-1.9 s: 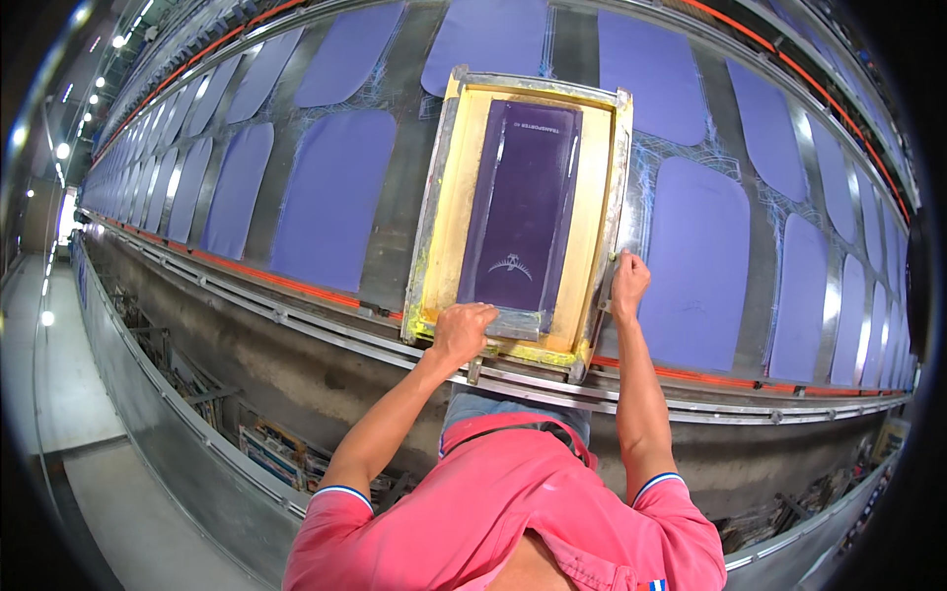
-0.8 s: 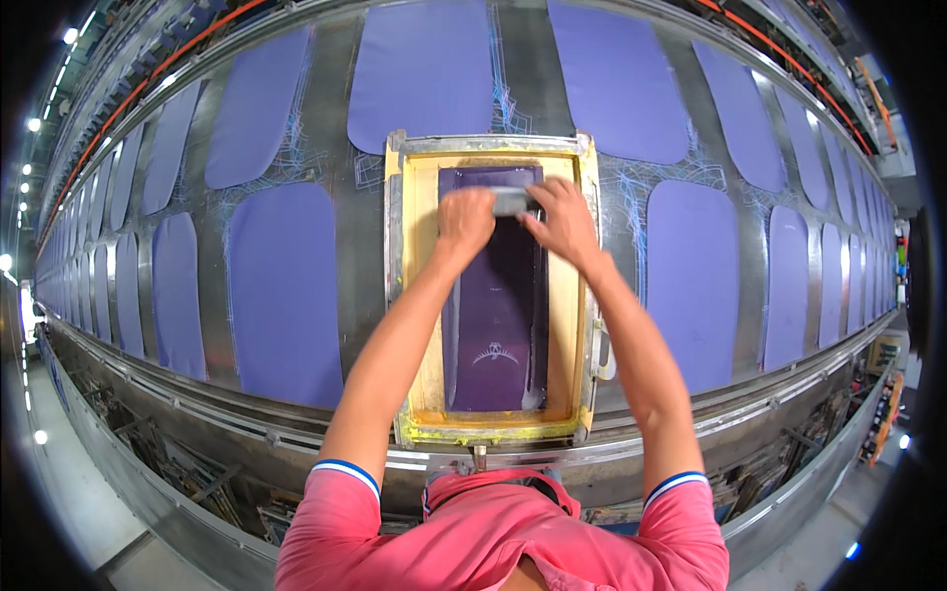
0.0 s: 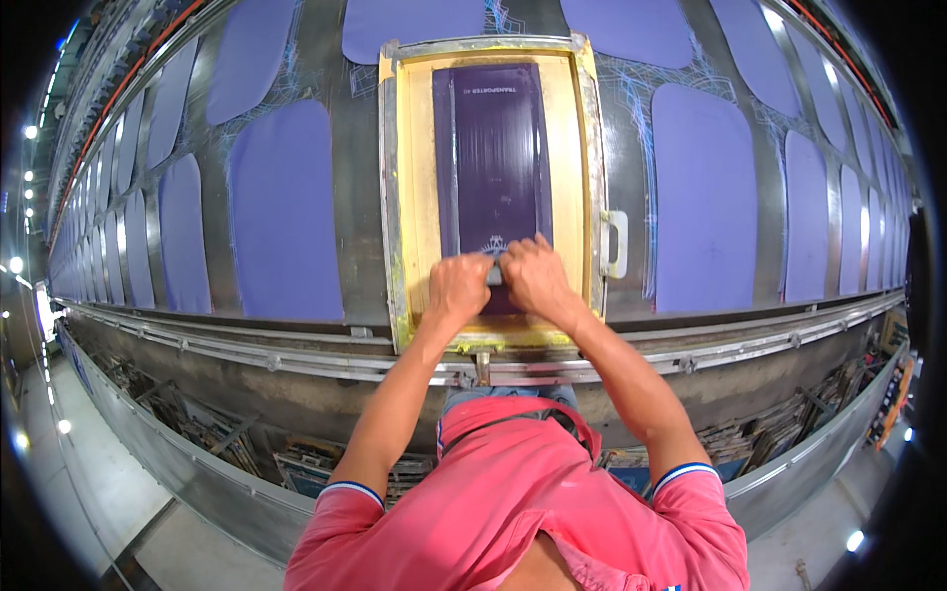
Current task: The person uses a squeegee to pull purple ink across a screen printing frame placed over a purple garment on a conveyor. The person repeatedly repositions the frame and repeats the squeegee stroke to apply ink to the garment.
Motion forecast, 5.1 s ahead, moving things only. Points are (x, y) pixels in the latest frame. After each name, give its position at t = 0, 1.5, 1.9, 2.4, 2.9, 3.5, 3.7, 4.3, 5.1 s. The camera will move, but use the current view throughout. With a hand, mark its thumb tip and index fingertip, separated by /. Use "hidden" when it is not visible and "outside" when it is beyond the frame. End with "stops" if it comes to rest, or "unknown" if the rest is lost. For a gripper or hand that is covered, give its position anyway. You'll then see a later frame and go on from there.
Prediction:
yellow screen printing frame: (493, 185) (493, 185) (493, 189) (357, 186) (328, 200) (330, 201) (327, 202) (309, 205) (309, 205)
small gray squeegee: (496, 272) (492, 313) (505, 307) (365, 303) (283, 179) (288, 242) (312, 308) (298, 168) (293, 201)
left hand: (476, 279)/(488, 271) (479, 317)/(485, 313) (479, 317)/(490, 303) (346, 310)/(357, 294) (268, 186)/(279, 176) (275, 260)/(278, 253) (299, 319)/(302, 306) (286, 181)/(291, 172) (282, 201)/(287, 202)
right hand: (516, 277)/(511, 270) (512, 319)/(510, 307) (611, 195)/(617, 202) (483, 183)/(489, 209) (411, 207)/(420, 227) (408, 208)/(420, 218) (403, 203)/(415, 208) (328, 158)/(345, 139) (308, 201)/(305, 199)

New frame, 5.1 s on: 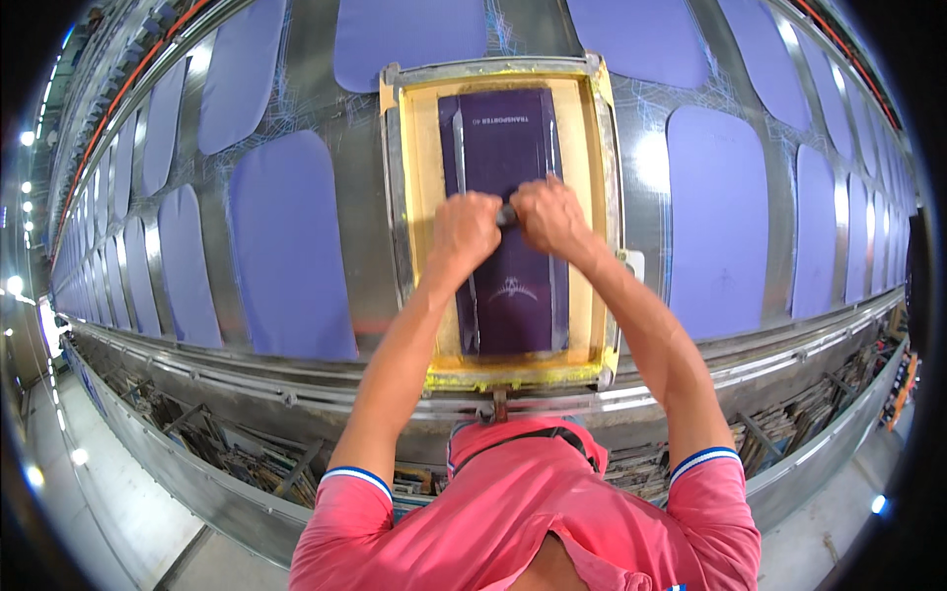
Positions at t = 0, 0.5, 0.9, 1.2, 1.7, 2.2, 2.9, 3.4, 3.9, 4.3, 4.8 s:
yellow screen printing frame: (503, 222) (503, 222) (503, 222) (503, 222) (503, 222) (505, 211) (320, 221) (316, 233) (315, 243) stops
small gray squeegee: (505, 216) (505, 302) (495, 74) (499, 116) (506, 353) (516, 333) (331, 338) (320, 346) (306, 194) (297, 126) (322, 291)
left hand: (487, 214)/(493, 215) (485, 307)/(494, 299) (473, 78)/(475, 78) (478, 115)/(482, 116) (494, 354)/(498, 349) (495, 344)/(508, 325) (320, 344)/(325, 333) (312, 357)/(317, 341) (298, 211)/(296, 207) (281, 132)/(285, 128) (314, 292)/(314, 293)
right hand: (528, 217)/(523, 215) (525, 308)/(523, 303) (517, 83)/(514, 80) (523, 122)/(520, 118) (520, 363)/(521, 340) (638, 215)/(635, 223) (431, 227)/(436, 232) (406, 235)/(416, 233) (310, 191)/(316, 169) (312, 125)/(313, 120) (326, 287)/(327, 288)

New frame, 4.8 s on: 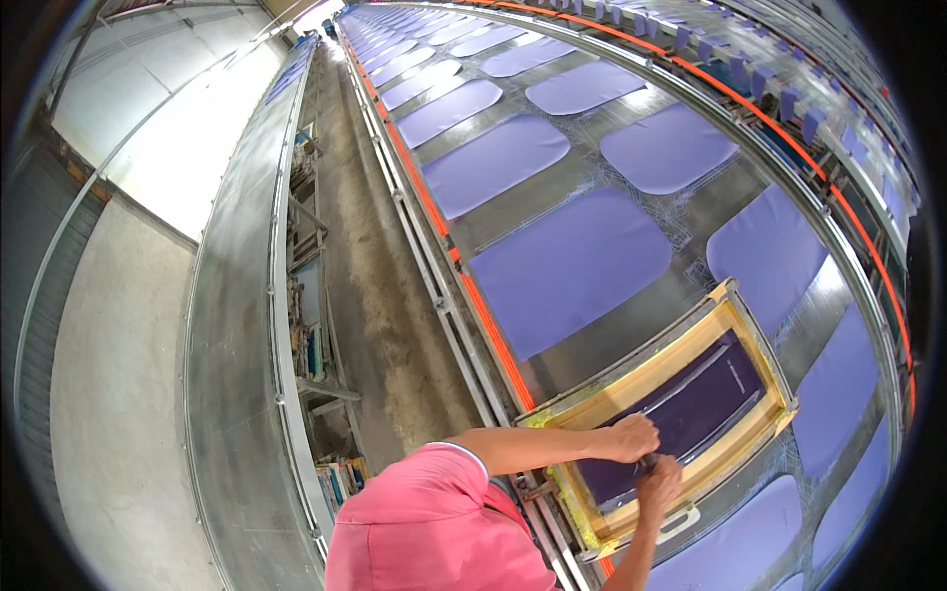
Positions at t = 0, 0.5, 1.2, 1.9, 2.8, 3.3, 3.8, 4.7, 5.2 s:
yellow screen printing frame: (669, 423) (669, 423) (669, 423) (673, 419) (626, 302) (610, 291) (607, 286) (599, 280) (599, 280)
small gray squeegee: (647, 460) (655, 444) (746, 377) (591, 479) (551, 357) (540, 340) (527, 326) (663, 240) (642, 250)
left hand: (640, 450)/(637, 449) (650, 432)/(649, 431) (737, 362)/(740, 365) (581, 464)/(584, 465) (546, 343)/(541, 346) (529, 335)/(533, 334) (515, 326)/(515, 323) (655, 228)/(657, 233) (629, 238)/(637, 245)
right hand: (654, 464)/(655, 466) (662, 458)/(664, 454) (749, 393)/(750, 388) (665, 499)/(689, 503) (666, 387)/(649, 398) (665, 376)/(653, 385) (661, 374)/(664, 368) (659, 248)/(673, 240) (649, 264)/(649, 263)

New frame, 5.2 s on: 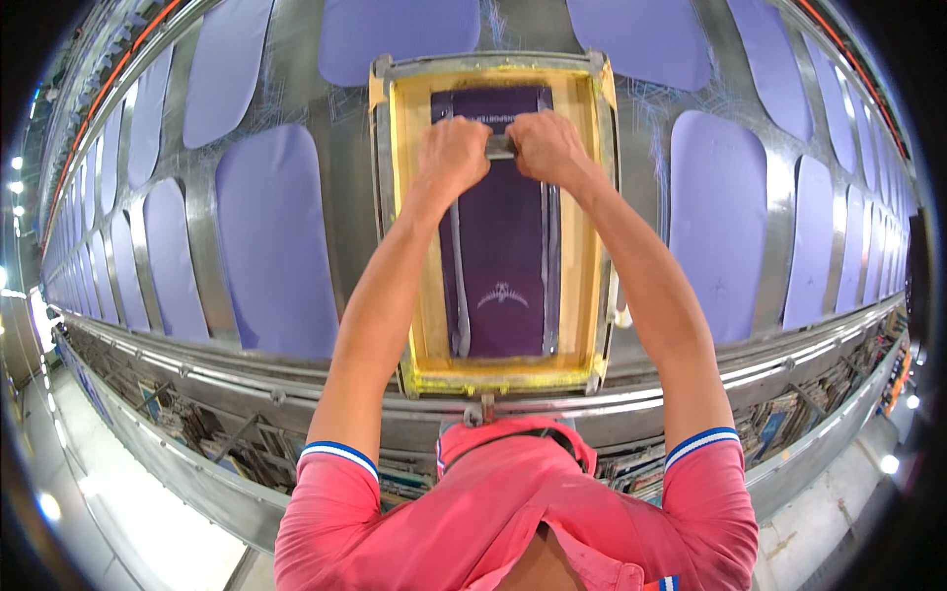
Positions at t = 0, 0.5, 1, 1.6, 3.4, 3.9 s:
yellow screen printing frame: (497, 225) (497, 225) (497, 225) (497, 225) (303, 232) (298, 239)
small gray squeegee: (500, 146) (494, 354) (499, 96) (499, 248) (306, 341) (294, 246)
left hand: (473, 154)/(485, 147) (477, 358)/(489, 345) (471, 98)/(476, 92) (479, 253)/(485, 250) (290, 349)/(294, 337) (283, 262)/(287, 248)
right hand: (526, 152)/(522, 150) (515, 356)/(513, 354) (524, 101)/(519, 95) (524, 249)/(521, 247) (406, 231)/(404, 234) (344, 219)/(359, 202)

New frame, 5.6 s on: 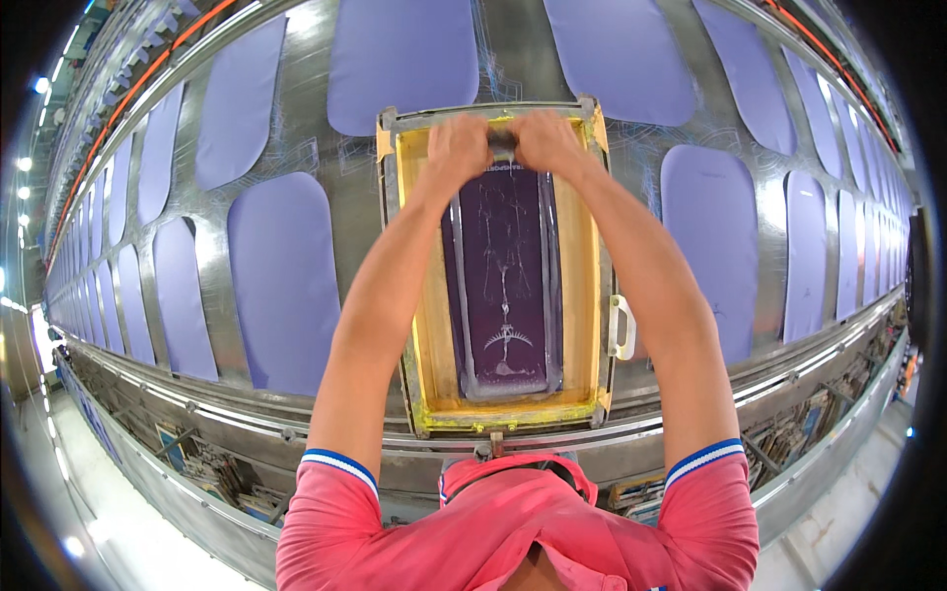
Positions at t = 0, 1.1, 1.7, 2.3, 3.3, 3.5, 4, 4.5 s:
yellow screen printing frame: (499, 269) (499, 269) (396, 269) (314, 281) (322, 282) stops
small gray squeegee: (502, 143) (509, 382) (432, 406) (311, 405) (292, 152) (294, 190) (317, 392) (294, 178)
left hand: (478, 148)/(484, 140) (489, 394)/(498, 381) (409, 415)/(417, 402) (300, 411)/(303, 400) (279, 158)/(287, 150) (280, 197)/(289, 189) (307, 393)/(312, 391) (279, 183)/(286, 175)
right hand: (523, 149)/(518, 144) (610, 282)/(629, 266) (548, 282)/(550, 297) (417, 282)/(428, 295) (300, 153)/(303, 148) (305, 192)/(306, 188) (328, 393)/(328, 389) (304, 180)/(306, 175)

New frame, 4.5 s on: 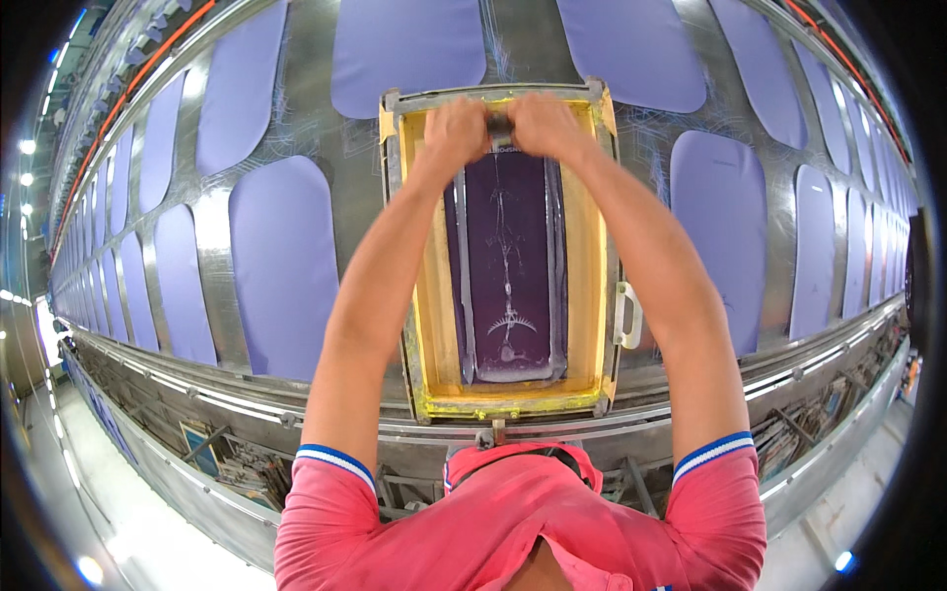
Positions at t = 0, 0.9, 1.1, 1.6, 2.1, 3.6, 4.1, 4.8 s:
yellow screen printing frame: (503, 254) (503, 254) (503, 254) (454, 233) (308, 250) (311, 266) stops
small gray squeegee: (500, 129) (516, 386) (519, 370) (472, 374) (308, 371) (291, 185) (309, 372) (292, 144)
left hand: (477, 130)/(484, 123) (497, 388)/(505, 381) (496, 380)/(506, 368) (443, 385)/(454, 369) (285, 376)/(295, 365) (275, 192)/(285, 186) (298, 371)/(303, 368) (278, 156)/(286, 149)
right hand: (519, 132)/(515, 128) (526, 380)/(528, 361) (620, 270)/(635, 259) (592, 252)/(591, 255) (392, 272)/(404, 277) (303, 184)/(306, 181) (320, 370)/(322, 368) (307, 149)/(309, 145)

